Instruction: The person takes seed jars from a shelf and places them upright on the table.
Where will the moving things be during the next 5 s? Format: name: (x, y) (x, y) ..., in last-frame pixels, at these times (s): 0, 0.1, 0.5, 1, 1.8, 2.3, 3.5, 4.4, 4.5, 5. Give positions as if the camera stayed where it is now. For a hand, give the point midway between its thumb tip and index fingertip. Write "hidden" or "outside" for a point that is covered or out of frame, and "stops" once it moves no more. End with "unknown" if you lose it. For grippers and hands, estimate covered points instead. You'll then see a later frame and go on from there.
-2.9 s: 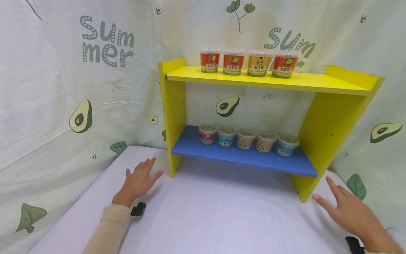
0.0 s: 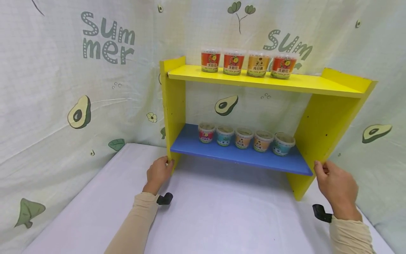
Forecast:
left hand: (171, 164) (171, 164) (170, 167) (170, 169) (167, 174) stops

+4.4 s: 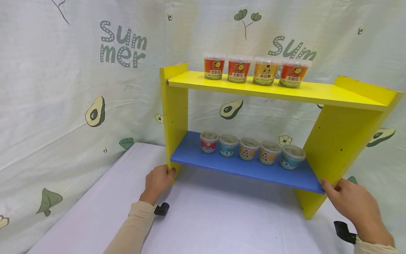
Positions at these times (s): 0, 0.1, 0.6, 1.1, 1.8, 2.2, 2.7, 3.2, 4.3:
left hand: (171, 176) (171, 176) (170, 176) (169, 176) (168, 176) (169, 174) (167, 157) (178, 154) (181, 152)
right hand: (335, 192) (336, 192) (335, 193) (334, 192) (334, 190) (335, 190) (335, 190) (336, 190) (356, 168)

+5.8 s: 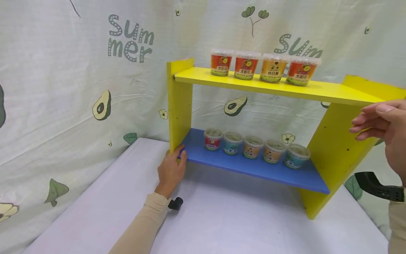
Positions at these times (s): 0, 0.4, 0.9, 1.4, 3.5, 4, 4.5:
seed jar with red label: (302, 71) (302, 71) (302, 71) (302, 71) (342, 51) hidden hidden
right hand: (376, 106) (382, 75) (346, 59) (330, 60) (350, 44) unknown

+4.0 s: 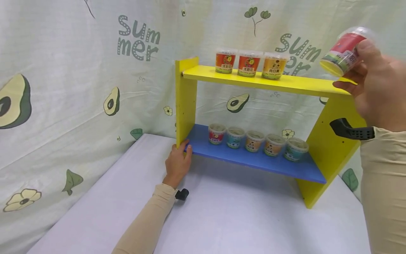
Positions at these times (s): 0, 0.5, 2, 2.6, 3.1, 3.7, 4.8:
seed jar with red label: hidden hidden (255, 145) (239, 151) (232, 156) (222, 163) (208, 179)

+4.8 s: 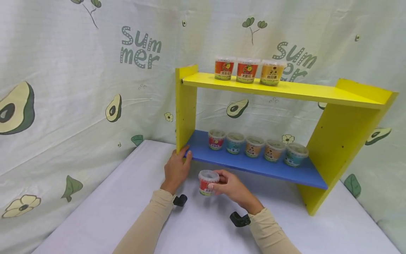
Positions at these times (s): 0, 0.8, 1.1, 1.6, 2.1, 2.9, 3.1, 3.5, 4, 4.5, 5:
seed jar with red label: (208, 183) (201, 192) (200, 193) stops
right hand: (210, 182) (204, 191) (203, 192) (201, 193) (207, 191) (224, 165) (231, 150) (251, 120) (281, 90) (298, 61) (288, 62)

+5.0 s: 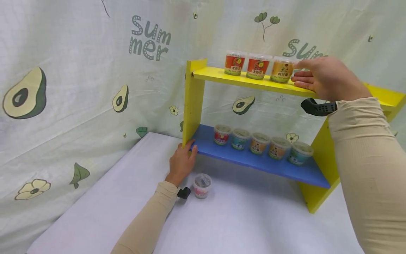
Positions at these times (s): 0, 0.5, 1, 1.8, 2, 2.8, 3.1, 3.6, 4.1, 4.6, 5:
seed jar with yellow-orange label: (282, 71) (282, 71) (282, 70) (286, 69) (288, 67) (291, 63) stops
right hand: (302, 60) (291, 63) (285, 66) (288, 63) (290, 61) (297, 56) stops

